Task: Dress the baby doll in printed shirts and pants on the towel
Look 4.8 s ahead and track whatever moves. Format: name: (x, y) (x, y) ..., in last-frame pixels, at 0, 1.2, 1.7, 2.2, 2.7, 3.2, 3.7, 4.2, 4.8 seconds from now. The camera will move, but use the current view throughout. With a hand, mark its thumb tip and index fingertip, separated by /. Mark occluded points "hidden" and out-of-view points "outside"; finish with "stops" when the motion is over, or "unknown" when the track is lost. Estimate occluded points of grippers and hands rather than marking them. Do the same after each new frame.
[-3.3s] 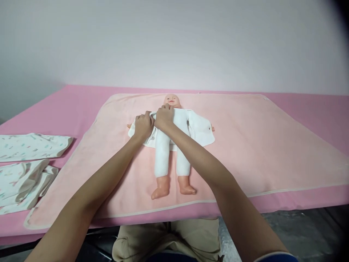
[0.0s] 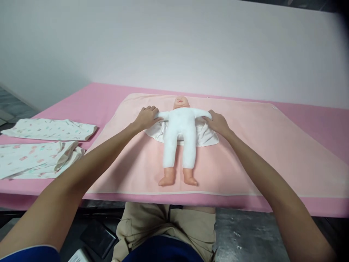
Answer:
baby doll with white cloth body: (181, 125) (278, 136) (283, 136) stops
white baby shirt with green print: (201, 132) (201, 132) (179, 127) (165, 123) (165, 137) (174, 144) (140, 142) hidden (155, 161)
left hand: (163, 118)/(158, 115) (245, 132)/(242, 128) (151, 125)/(143, 124) (176, 135)/(173, 128) (155, 150)/(158, 147) (172, 123)/(168, 122) (171, 95)/(160, 99) (174, 78)/(145, 84) (174, 86)/(152, 92)
right hand: (204, 117)/(208, 118) (293, 116)/(297, 112) (216, 138)/(222, 141) (186, 137)/(188, 131) (203, 155)/(200, 151) (189, 129)/(195, 127) (198, 103)/(200, 108) (210, 93)/(222, 106) (211, 92)/(224, 106)

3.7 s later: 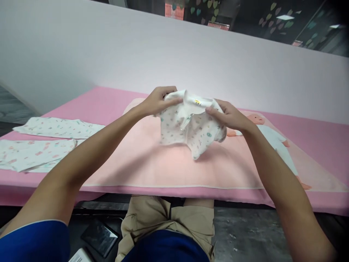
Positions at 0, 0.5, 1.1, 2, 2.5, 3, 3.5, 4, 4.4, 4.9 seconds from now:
white baby shirt with green print: (190, 124) (193, 128) (195, 124) (202, 162) (194, 166) (195, 170) (184, 143) (132, 123) (106, 116) (69, 125)
left hand: (183, 101)/(173, 104) (190, 90)/(169, 93) (189, 95)/(173, 99) (223, 95)/(196, 115) (231, 113)/(198, 113) (230, 122)/(205, 112) (202, 101)/(186, 99) (145, 113)/(145, 113) (106, 98)/(113, 100) (62, 110)/(50, 117)
right hand: (206, 108)/(204, 112) (214, 101)/(222, 111) (214, 100)/(223, 111) (200, 117)/(198, 123) (199, 150)/(203, 127) (189, 156)/(182, 127) (177, 151)/(178, 128) (139, 146)/(142, 117) (114, 130)/(121, 132) (86, 125)/(91, 124)

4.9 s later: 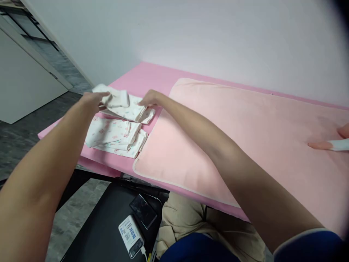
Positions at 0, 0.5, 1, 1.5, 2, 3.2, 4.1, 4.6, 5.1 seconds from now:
white baby shirt with pink print: (110, 135) (110, 135) (130, 119) (229, 45) hidden (254, 139) (232, 136) (235, 138) (236, 137)
left hand: (118, 86)/(108, 92) (122, 105)/(119, 97) unknown
right hand: (138, 106)/(142, 104) (146, 122)/(140, 114) (268, 187)/(257, 184) outside/(337, 199) unknown

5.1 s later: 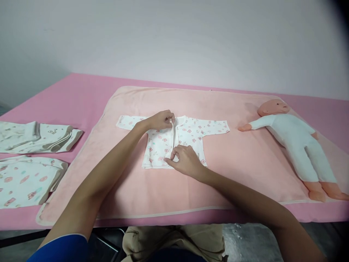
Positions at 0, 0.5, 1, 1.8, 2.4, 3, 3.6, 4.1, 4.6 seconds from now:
left hand: (170, 127)/(172, 124) (173, 128)/(170, 126) (152, 120)/(155, 116) (155, 147)/(161, 132) (169, 137)/(169, 128) (197, 115)/(193, 123) (201, 131)/(201, 123) (200, 125)/(197, 122) (200, 124)/(198, 121)
right hand: (164, 160)/(175, 162) (173, 161)/(184, 162) (133, 150)/(138, 151) (174, 170)/(171, 165) (181, 161)/(184, 161) (217, 151)/(220, 154) (214, 170)/(205, 158) (209, 154)/(207, 151) (207, 161)/(198, 149)

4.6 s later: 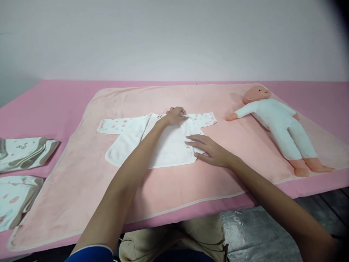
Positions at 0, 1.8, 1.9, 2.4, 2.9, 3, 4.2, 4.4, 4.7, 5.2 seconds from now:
baby doll with white cloth body: (276, 117) (276, 117) (276, 117) (276, 116) (261, 110) (239, 110) (162, 133) (166, 129) (172, 128) (173, 130)
white baby shirt with pink print: (161, 140) (162, 140) (162, 140) (162, 140) (162, 140) (162, 140) (145, 150) (147, 148) (154, 143) (153, 144)
left hand: (186, 119)/(184, 116) (219, 120)/(213, 114) (239, 118)/(231, 113) (243, 116)/(237, 113) (215, 106)/(209, 103) (197, 105)/(193, 102) (141, 140)/(138, 143) (142, 138)/(138, 137) (146, 128)/(143, 127) (130, 116)/(128, 119)
right hand: (195, 154)/(185, 144) (247, 147)/(237, 131) (292, 115)/(286, 110) (278, 115)/(286, 113) unknown

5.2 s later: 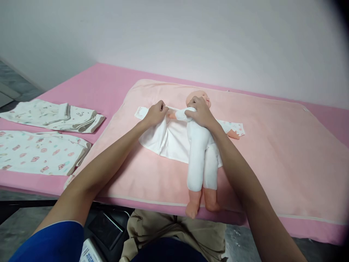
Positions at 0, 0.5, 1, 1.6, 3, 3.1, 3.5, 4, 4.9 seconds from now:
baby doll with white cloth body: (201, 131) (195, 129) (189, 128) (186, 127) (190, 129) stops
white baby shirt with pink print: (176, 138) (174, 138) (167, 133) (204, 146) (170, 131) (175, 132) (184, 128) (182, 129) (190, 121)
left hand: (165, 108)/(163, 110) (169, 106)/(167, 107) (178, 106)/(176, 106) (222, 118)/(213, 117) (158, 129)/(153, 131) (176, 127)/(174, 127) (167, 153)/(167, 151) (164, 122)/(160, 116) (145, 110)/(149, 108)
right hand: (184, 112)/(186, 115) (203, 118)/(199, 110) (207, 122)/(205, 115) (208, 130)/(212, 131) (220, 143)/(229, 147) (219, 132)/(225, 136) (206, 160)/(210, 165) (217, 130)/(218, 123) (250, 134)/(246, 123)

